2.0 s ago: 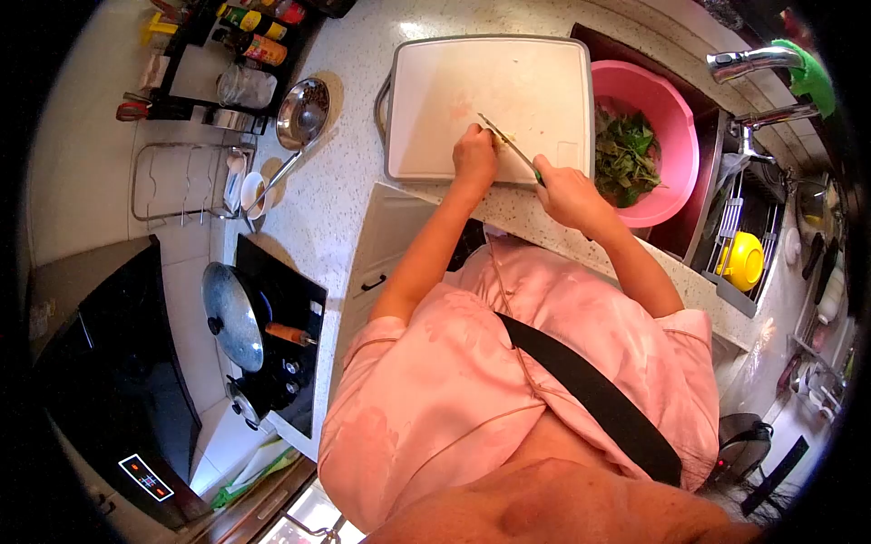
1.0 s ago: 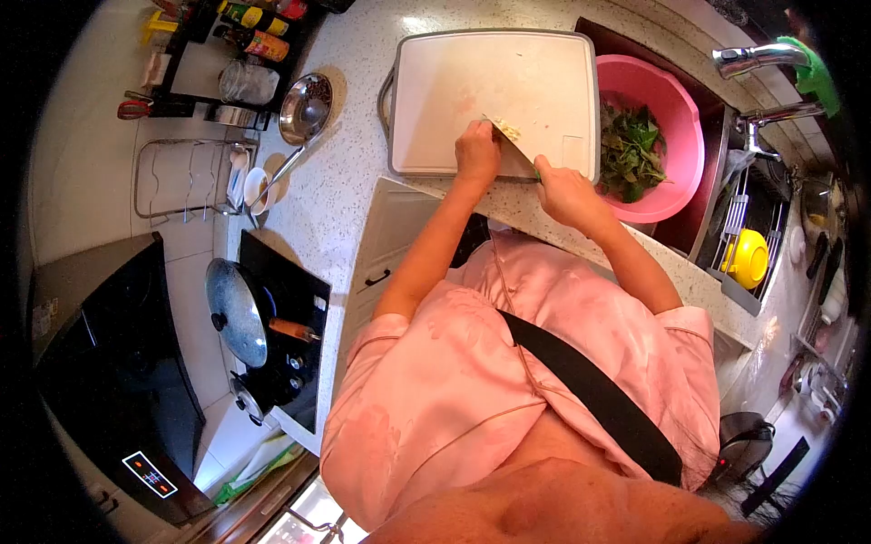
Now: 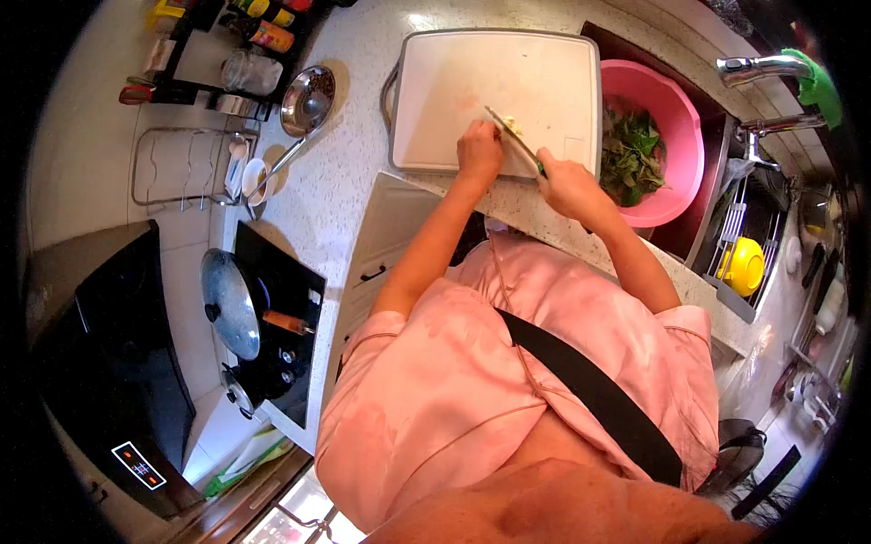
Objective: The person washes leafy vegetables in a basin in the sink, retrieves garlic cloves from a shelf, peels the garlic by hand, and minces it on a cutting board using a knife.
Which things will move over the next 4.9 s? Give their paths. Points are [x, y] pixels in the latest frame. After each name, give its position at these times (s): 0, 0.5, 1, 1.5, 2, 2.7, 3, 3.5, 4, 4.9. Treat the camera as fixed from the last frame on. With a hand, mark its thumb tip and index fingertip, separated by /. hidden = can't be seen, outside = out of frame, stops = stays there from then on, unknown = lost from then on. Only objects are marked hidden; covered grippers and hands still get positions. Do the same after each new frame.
kitchen knife with green and black handle: [524, 148] [533, 142] [523, 149] [519, 149] [517, 152] [514, 156] [511, 158] [509, 161] [510, 160] [508, 149]
garlic pieces: [509, 126] [499, 135] [499, 136] [496, 136] [502, 133] [502, 131] [502, 131] [502, 132] [501, 132] [503, 146]
left hand: [497, 136]/[495, 134] [497, 148]/[489, 127] [494, 140]/[493, 135] [493, 144]/[489, 137] [493, 146]/[490, 139] [489, 145]/[486, 142] [486, 151]/[483, 147] [485, 145]/[483, 146] [485, 146]/[484, 145] [492, 150]/[491, 148]
right hand: [542, 177]/[548, 165] [554, 169]/[556, 158] [542, 178]/[549, 165] [538, 179]/[544, 166] [539, 179]/[543, 167] [537, 182]/[538, 168] [537, 183]/[536, 168] [535, 183]/[535, 168] [533, 185]/[535, 171] [533, 171]/[529, 155]

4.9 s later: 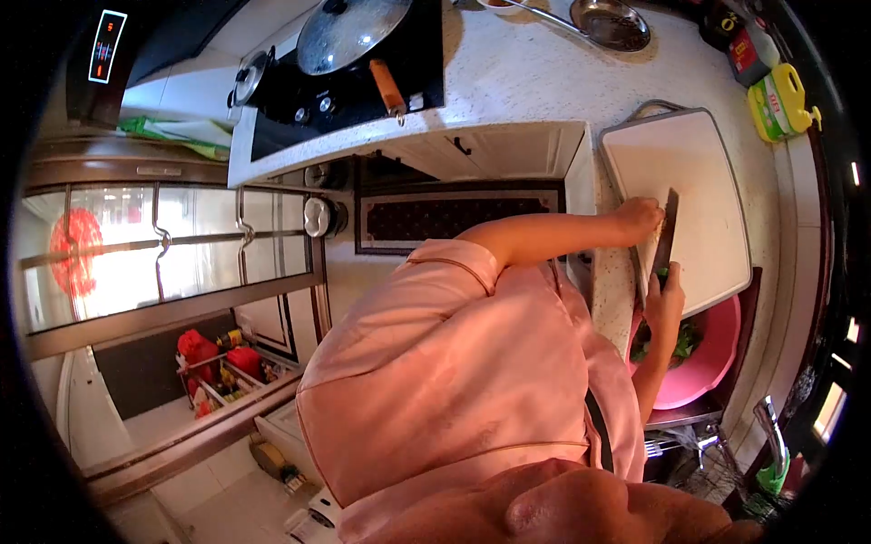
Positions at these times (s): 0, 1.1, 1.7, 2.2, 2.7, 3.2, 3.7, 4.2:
kitchen knife with green and black handle: [664, 248] [693, 243] [687, 247] [676, 248] [678, 289] [672, 262] [662, 212] [652, 192]
left hand: [651, 227]/[651, 225] [400, 70]/[417, 87] [394, 76]/[412, 88] [472, 129]/[519, 131] [655, 229]/[649, 222] [600, 170]/[586, 170] [371, 73]/[410, 84] [385, 71]/[427, 79]
right hand: [655, 276]/[665, 267] [685, 247]/[699, 245] [675, 253]/[689, 250] [661, 270]/[673, 260] [660, 296]/[671, 288] [656, 276]/[660, 273] [651, 232]/[658, 227] [640, 215]/[648, 210]

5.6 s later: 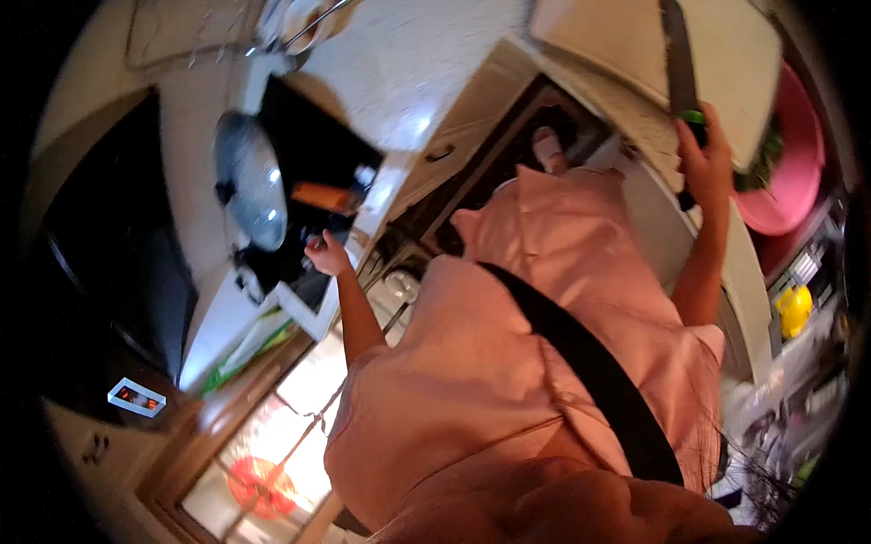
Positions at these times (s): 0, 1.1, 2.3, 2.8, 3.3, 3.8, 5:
kitchen knife with green and black handle: [686, 88] [720, 103] [710, 101] [706, 97] [702, 98] stops
left hand: [329, 228]/[319, 239] [682, 66]/[681, 55] [669, 72]/[672, 60] [662, 71]/[662, 54] [663, 74]/[661, 58] [659, 77]/[659, 70] [660, 70]/[659, 68]
right hand: [680, 123]/[687, 105] [723, 144]/[732, 135] [714, 145]/[723, 136] [710, 142]/[720, 131] [709, 143]/[717, 133] stops

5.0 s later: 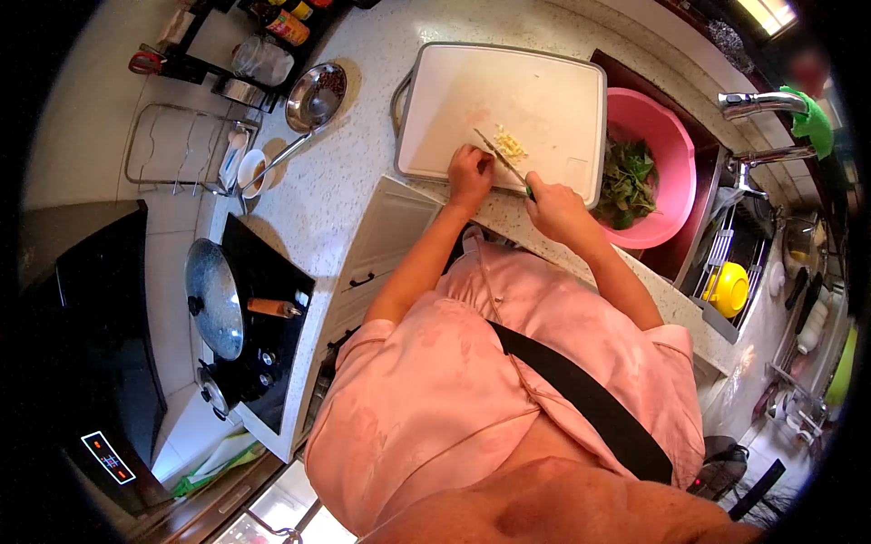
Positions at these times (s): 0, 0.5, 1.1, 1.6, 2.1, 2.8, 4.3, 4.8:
kitchen knife with green and black handle: [513, 170] [516, 170] [515, 172] [523, 162] [527, 163] [527, 161] [524, 165] [537, 160]
right hand: [530, 201]/[537, 189] [531, 199]/[538, 186] [534, 200]/[537, 186] [543, 189]/[546, 177] [553, 192]/[552, 179] [547, 191]/[550, 178] [541, 190]/[546, 177] [553, 189]/[560, 177]

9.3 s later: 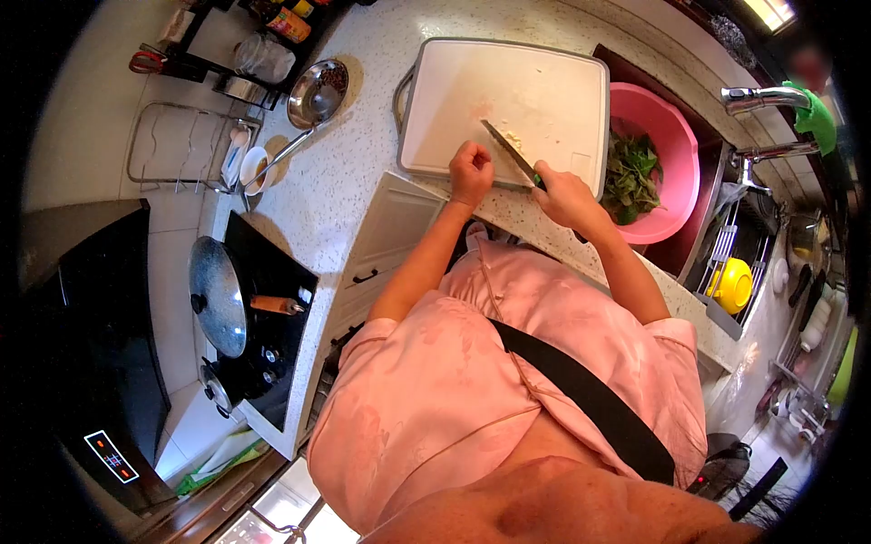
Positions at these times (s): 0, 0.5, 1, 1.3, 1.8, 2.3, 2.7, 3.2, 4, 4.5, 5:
kitchen knife with green and black handle: [521, 163] [527, 151] [536, 149] [523, 159] [516, 161] [518, 157] [522, 156] [530, 151] [510, 167] [523, 152] [529, 148]
right hand: [537, 190]/[543, 178] [541, 183]/[549, 170] [549, 178]/[554, 164] [539, 188]/[546, 174] [533, 188]/[538, 175] [532, 185]/[539, 172] [536, 179]/[544, 168] [542, 177]/[550, 165] [527, 191]/[533, 178] [537, 180]/[544, 169] [542, 176]/[548, 165]

